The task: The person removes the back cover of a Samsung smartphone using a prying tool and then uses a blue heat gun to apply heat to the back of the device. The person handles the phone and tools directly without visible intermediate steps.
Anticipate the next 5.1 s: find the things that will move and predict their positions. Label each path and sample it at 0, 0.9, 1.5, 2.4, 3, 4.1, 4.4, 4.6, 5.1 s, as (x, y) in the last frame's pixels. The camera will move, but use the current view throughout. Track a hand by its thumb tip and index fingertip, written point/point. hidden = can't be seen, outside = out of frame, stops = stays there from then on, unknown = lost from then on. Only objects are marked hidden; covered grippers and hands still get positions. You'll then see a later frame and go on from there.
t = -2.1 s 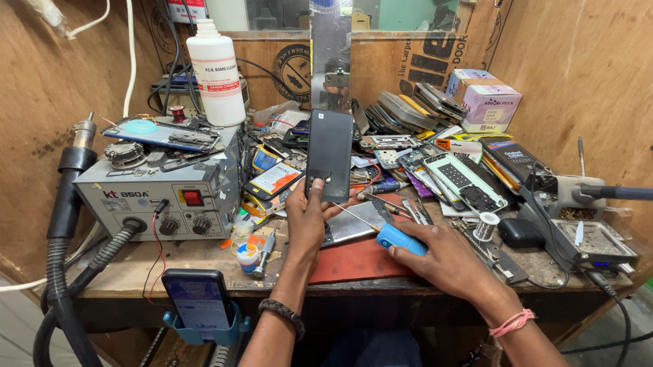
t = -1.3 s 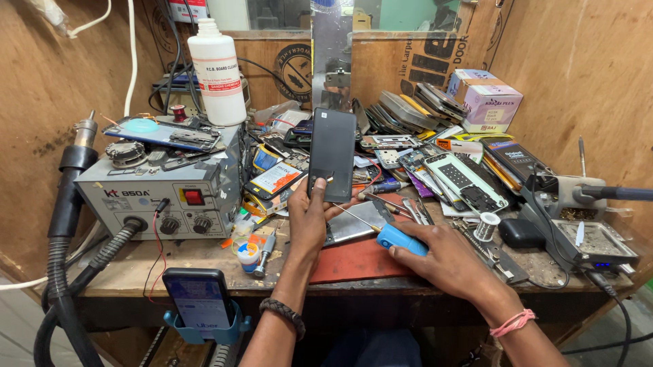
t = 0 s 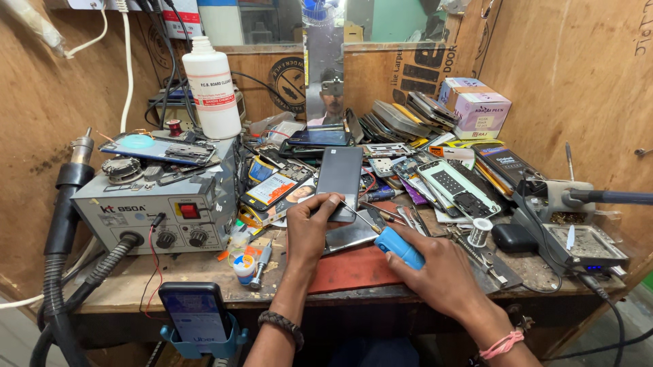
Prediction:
black Samsung phone back cover: (339, 182) (308, 175) (314, 171) (298, 170) (293, 173) (304, 171) stops
blue electric tool with metal rod: (398, 248) (400, 234) (395, 237) (389, 231) (388, 236) stops
left hand: (336, 197)/(344, 198) (307, 188)/(316, 189) (318, 193)/(282, 164) (299, 189)/(306, 193) (294, 192)/(303, 193) (304, 191)/(316, 189) stops
right hand: (390, 258)/(393, 228) (387, 238)/(403, 207) (389, 215)/(382, 219) (377, 240)/(389, 207) (377, 245)/(388, 216) (375, 247)/(379, 212) stops

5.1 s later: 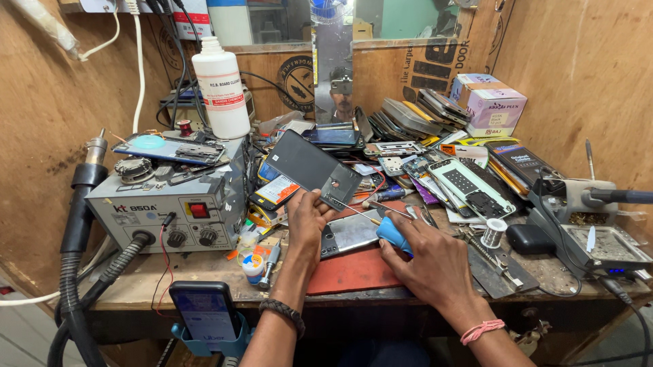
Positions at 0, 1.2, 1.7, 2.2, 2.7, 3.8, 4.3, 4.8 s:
black Samsung phone back cover: (313, 170) (313, 169) (315, 168) (316, 167) (315, 167) (314, 171) (314, 169) (377, 219)
blue electric tool with metal rod: (395, 236) (395, 235) (394, 236) (396, 236) (396, 236) (395, 237) (406, 225) (434, 216)
left hand: (315, 189)/(325, 191) (315, 189)/(327, 188) (317, 189)/(326, 191) (318, 189)/(327, 193) (317, 189)/(326, 192) (314, 190)/(327, 186) (330, 190)/(334, 185) (355, 207)/(379, 187)
right hand: (382, 243)/(390, 209) (382, 243)/(391, 211) (383, 245)/(388, 213) (383, 245)/(390, 212) (383, 244)/(390, 210) (382, 245)/(389, 209) (394, 228)/(407, 204) (402, 223)/(414, 213)

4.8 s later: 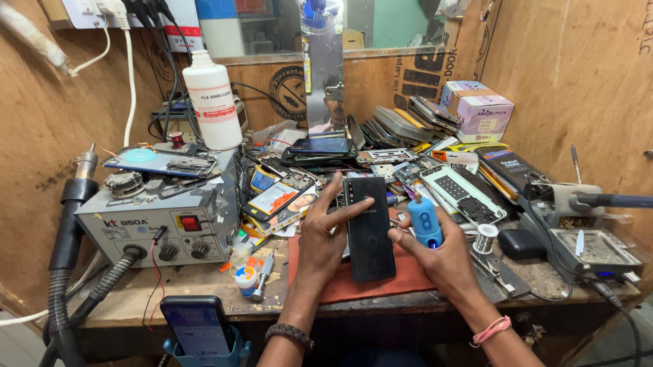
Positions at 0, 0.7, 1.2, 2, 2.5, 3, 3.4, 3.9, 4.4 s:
black Samsung phone back cover: (369, 228) (371, 227) (370, 227) (371, 227) (370, 227) (376, 227) (360, 209) (344, 199) (341, 200)
blue electric tool with metal rod: (425, 223) (417, 229) (417, 229) (418, 229) (417, 228) (423, 233) (431, 232) (415, 236) (409, 240)
left hand: (347, 217)/(370, 196) (337, 204)/(344, 192) (342, 206)/(345, 198) (341, 204)/(340, 197) (314, 190)/(334, 197) (306, 196)/(311, 182) (355, 209)/(347, 195) (333, 197)/(332, 190) (331, 199)/(329, 193)
right hand: (394, 232)/(406, 221) (385, 246)/(394, 217) (387, 243)/(395, 218) (388, 244)/(394, 218) (386, 243)/(396, 225) (392, 239)/(402, 226) (417, 217)/(412, 221) (410, 216)/(400, 232) (401, 221)/(397, 241)

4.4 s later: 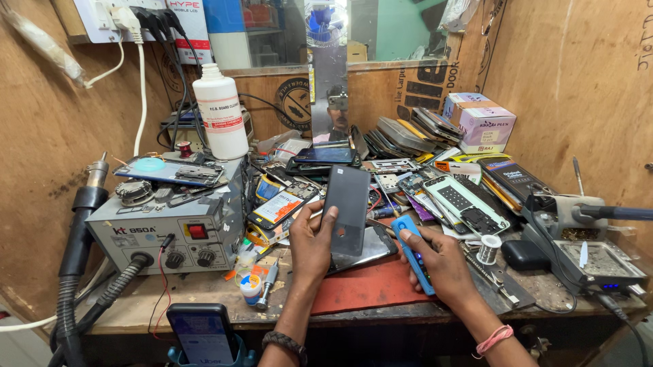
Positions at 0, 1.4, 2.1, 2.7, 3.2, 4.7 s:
black Samsung phone back cover: (346, 210) (348, 204) (364, 207) (364, 204) (366, 207) (352, 204)
blue electric tool with metal rod: (413, 251) (404, 252) (390, 252) (386, 255) (386, 255) (398, 229)
left hand: (336, 209)/(334, 203) (330, 217)/(332, 201) (337, 236)/(345, 207) (333, 235)/(343, 207) (334, 237)/(345, 208) (338, 195)/(338, 181)
right hand: (405, 232)/(401, 252) (391, 243)/(387, 242) (372, 256)/(381, 240) (370, 266)/(377, 245) (371, 264)/(376, 242) (387, 219)/(389, 216)

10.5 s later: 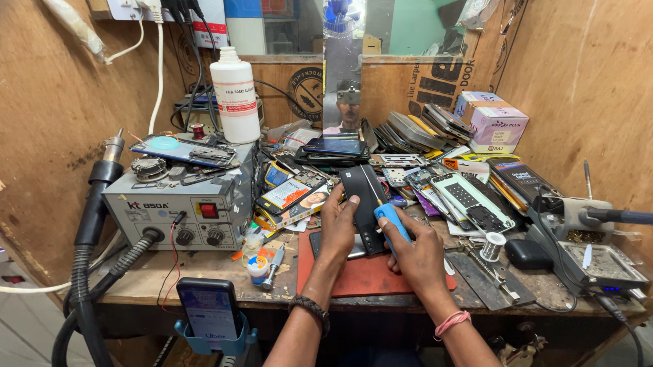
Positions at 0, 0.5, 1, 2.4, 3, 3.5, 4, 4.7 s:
left hand: (355, 197)/(359, 182) (356, 197)/(359, 181) (355, 197)/(358, 180) (356, 197)/(354, 176) (354, 196)/(352, 176) (356, 195)/(355, 175) (353, 193)/(352, 173) (337, 188)/(342, 179)
right hand: (382, 220)/(388, 206) (379, 223)/(384, 208) (380, 222)/(384, 207) (374, 228)/(379, 212) (372, 230)/(378, 213) (378, 225)/(385, 207) (382, 221)/(390, 208) (396, 216)/(394, 226)

